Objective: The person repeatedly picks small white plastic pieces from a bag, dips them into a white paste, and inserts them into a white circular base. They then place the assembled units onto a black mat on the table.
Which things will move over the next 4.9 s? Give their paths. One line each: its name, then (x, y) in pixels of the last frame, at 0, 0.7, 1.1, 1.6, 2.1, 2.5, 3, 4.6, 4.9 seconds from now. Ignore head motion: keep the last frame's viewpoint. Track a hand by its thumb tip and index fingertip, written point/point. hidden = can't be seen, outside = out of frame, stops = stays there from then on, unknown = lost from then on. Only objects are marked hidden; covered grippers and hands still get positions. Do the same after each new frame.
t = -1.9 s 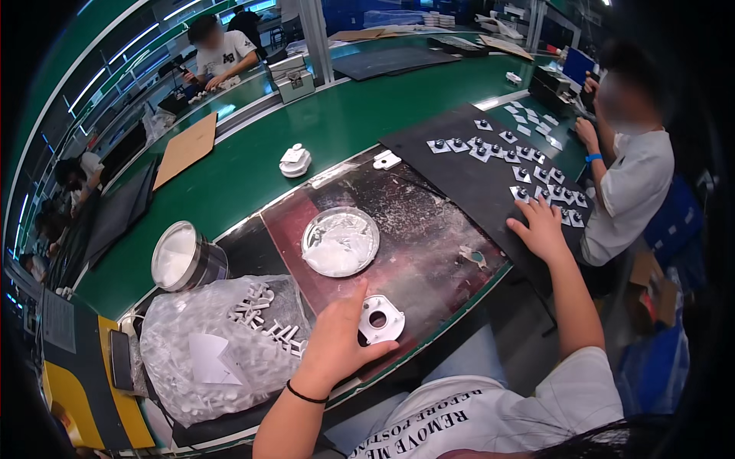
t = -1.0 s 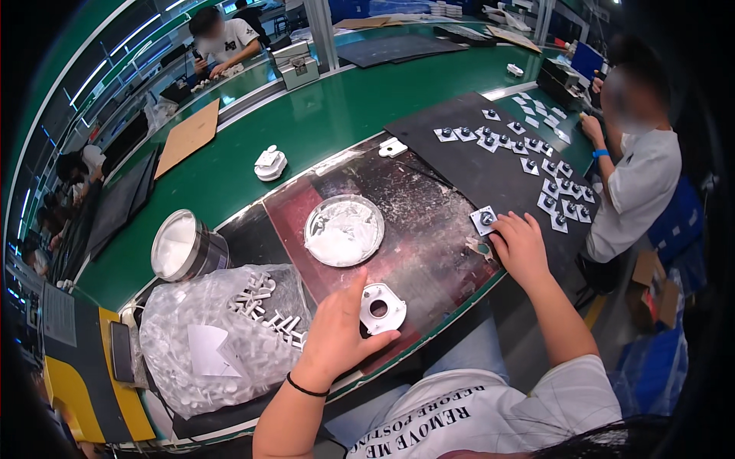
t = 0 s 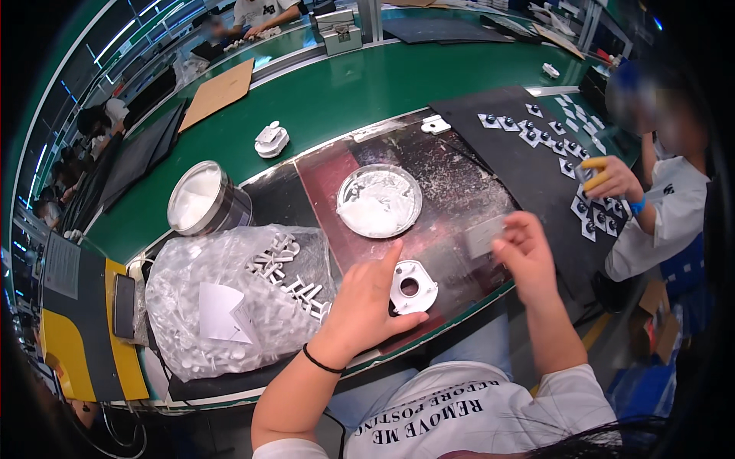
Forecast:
white square plate with black lens: (487, 238) (410, 287) stops
small white plastic pin: hidden hidden hidden hidden hidden hidden (275, 254) (372, 187) (380, 185)
left hand: (419, 316)/(399, 236) (421, 312)/(395, 233) (416, 312)/(394, 233) (419, 315)/(394, 234) (320, 291)/(322, 277) (286, 246)/(291, 237) (289, 238)/(291, 228) (364, 267)/(360, 239) (412, 312)/(359, 218)
right hand: (497, 242)/(502, 220) (418, 301)/(423, 285) (413, 308)/(415, 290) (418, 311)/(407, 296) (464, 272)/(460, 256) (468, 268)/(463, 259) (434, 265)/(427, 248) (404, 186)/(405, 182) (415, 198)/(412, 194)

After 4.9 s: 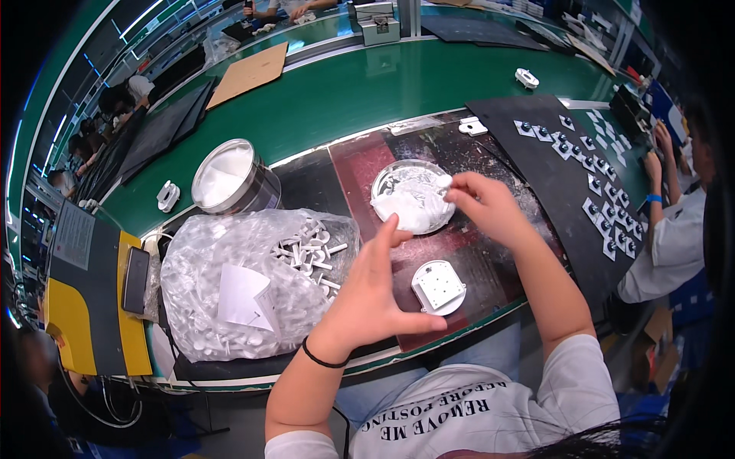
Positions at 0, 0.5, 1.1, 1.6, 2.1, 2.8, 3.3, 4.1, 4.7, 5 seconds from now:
white circular base: (439, 288) (439, 290) (438, 289) (416, 182) (360, 105) (314, 117) stops
white square plate with black lens: (439, 286) (439, 287) (439, 288) (417, 172) (358, 98) (312, 108) stops
small white plastic pin: (444, 184) (439, 253) (432, 267) (390, 147) (335, 85) (305, 100) stops
white circular base: (526, 78) (526, 78) (526, 78) (526, 78) (526, 78) (452, 68) (372, 81) (452, 297) stops
white square plate with black lens: (609, 247) (609, 247) (609, 247) (609, 247) (609, 247) (609, 247) (609, 247) (597, 257) (590, 263) (585, 270)
left hand: (438, 312)/(396, 213) (436, 319)/(409, 224) (436, 317)/(417, 226) (425, 279)/(387, 214) (421, 276)/(421, 230) (432, 287)/(435, 252) (426, 277)/(413, 228) (438, 320)/(444, 261) (432, 321)/(437, 266) (434, 325)/(437, 263)
right hand: (449, 198)/(446, 194) (435, 269)/(431, 256) (470, 278)/(463, 262) (444, 165)/(437, 164) (394, 101)/(394, 102) (462, 99)/(463, 92) (427, 119)/(423, 113) (590, 256)/(598, 241) (563, 292)/(579, 270) (571, 288)/(579, 281)

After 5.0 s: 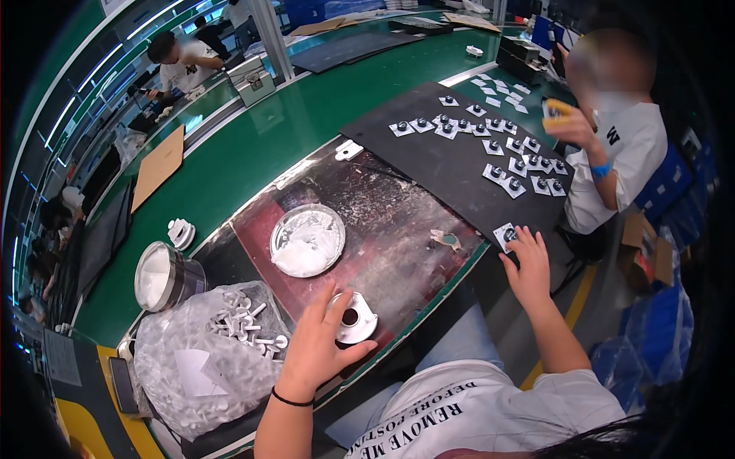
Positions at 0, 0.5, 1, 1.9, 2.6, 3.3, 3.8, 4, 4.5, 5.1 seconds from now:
white square plate with black lens: (506, 236) (433, 285) (335, 322) (331, 322) (335, 321) (338, 319) (342, 320) (341, 320) (346, 317) (346, 317)
left hand: (369, 346)/(347, 292) (373, 341)/(333, 284) (377, 337)/(336, 290) (374, 337)/(328, 280) (374, 336)/(322, 272) (373, 335)/(322, 271) (375, 338)/(328, 275) (375, 338)/(326, 277) (279, 333)/(258, 313) (263, 320)/(260, 309)
right hand: (507, 256)/(511, 247) (454, 282)/(457, 272) (365, 313)/(358, 302) (377, 333)/(349, 314) (390, 331)/(351, 317) (389, 331)/(353, 323) (391, 330)/(355, 323) (390, 329)/(354, 322) (399, 323)/(362, 319) (404, 306)/(375, 297)

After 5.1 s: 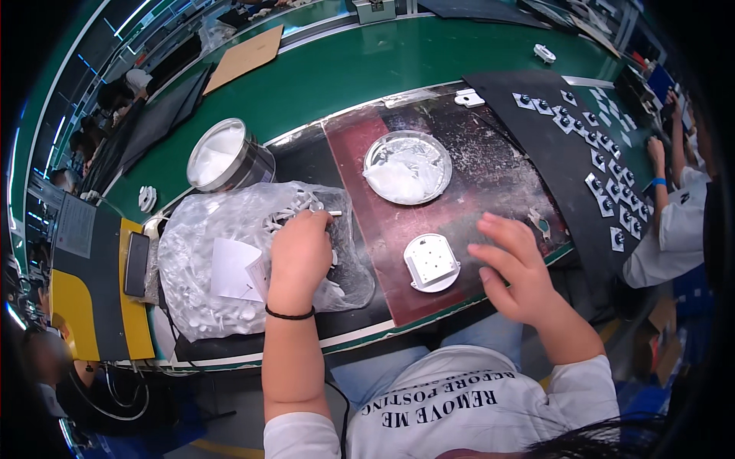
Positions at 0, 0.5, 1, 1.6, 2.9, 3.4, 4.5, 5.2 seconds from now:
white circular base: (432, 263) (432, 263) (432, 263) (432, 263) (432, 263) (432, 263) (430, 263) (421, 244)
white square plate with black lens: (432, 260) (432, 260) (432, 260) (432, 260) (432, 260) (432, 260) (430, 261) (421, 243)
small white plastic pin: (332, 213) (334, 210) (394, 218) (451, 129) (437, 152) (436, 154) (436, 152) (420, 207)
left hand: (323, 235)/(323, 222) (334, 217)/(330, 208) (390, 231)/(387, 214) (414, 267)/(375, 193) (439, 296)/(416, 204) (435, 301)/(413, 200) (433, 299)/(412, 203) (429, 283)/(391, 188)
right hand: (488, 271)/(470, 251) (442, 217)/(423, 206) (409, 229)/(401, 216) (449, 156)/(448, 148) (441, 168)/(445, 167) (441, 168)/(446, 168) (441, 179)/(430, 180) (423, 230)/(412, 221)

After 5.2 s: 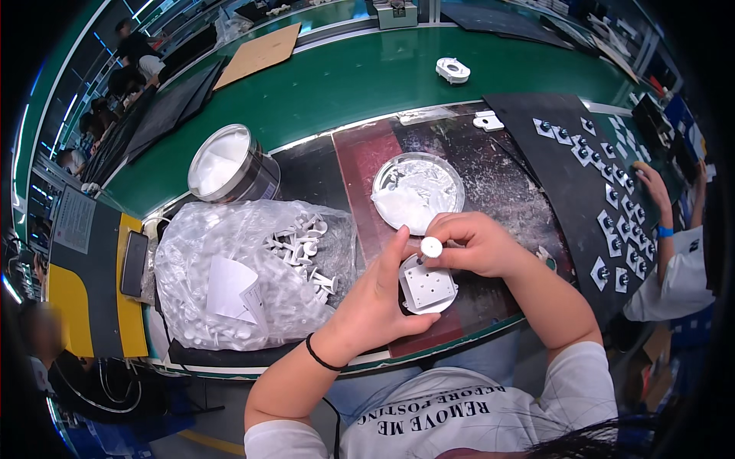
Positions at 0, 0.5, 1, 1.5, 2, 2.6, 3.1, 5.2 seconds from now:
white circular base: (427, 286) (417, 272) (411, 199) (432, 81) (397, 86) stops
white square plate with black lens: (428, 286) (417, 271) (416, 191) (433, 75) (397, 78) stops
small white plastic pin: (431, 247) (411, 248) (405, 162) (441, 68) (408, 72) stops
white circular base: (452, 70) (452, 70) (452, 70) (452, 70) (362, 75) (409, 270) (447, 300) (442, 291)
white square plate with black lens: (601, 273) (601, 273) (601, 273) (601, 273) (601, 273) (601, 273) (601, 273) (430, 275)
left hand: (430, 315)/(402, 221) (424, 306)/(379, 211) (424, 290)/(346, 207) (423, 280)/(402, 220) (414, 274)/(394, 218) (435, 305)/(378, 209) (436, 325)/(425, 241) (424, 301)/(420, 285)
right hand: (430, 264)/(420, 252) (442, 247)/(426, 226) (442, 166)/(431, 164) (459, 81)/(459, 86) (382, 97)/(384, 80) (451, 276)/(442, 249) (581, 307)/(600, 289) (422, 297)/(443, 244)

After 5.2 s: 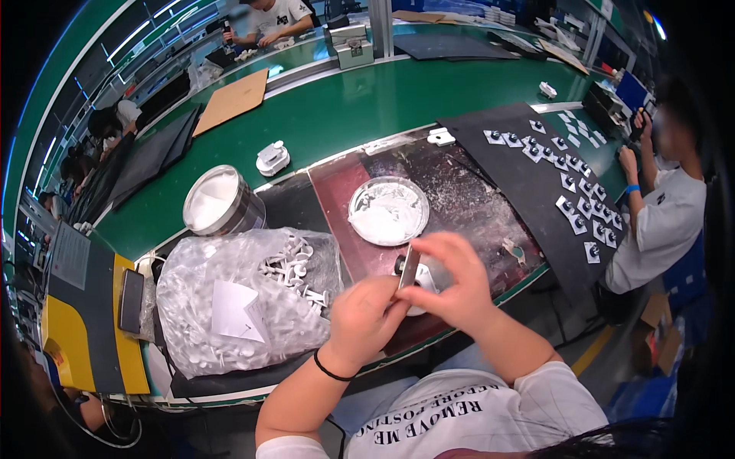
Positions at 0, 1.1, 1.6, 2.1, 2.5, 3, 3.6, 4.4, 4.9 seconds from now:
white square plate with black lens: (407, 271) (410, 289) stops
small white plastic pin: hidden hidden hidden (384, 267) (388, 276) (407, 187) (402, 194) (404, 197) (419, 228)
right hand: (403, 292)/(412, 243) (426, 308)/(413, 285) (446, 307)/(437, 283) (409, 284)/(400, 262) (399, 283)/(392, 270) (415, 192)/(411, 184) (409, 195)/(408, 193) (410, 199)/(411, 196) (420, 239)/(414, 234)

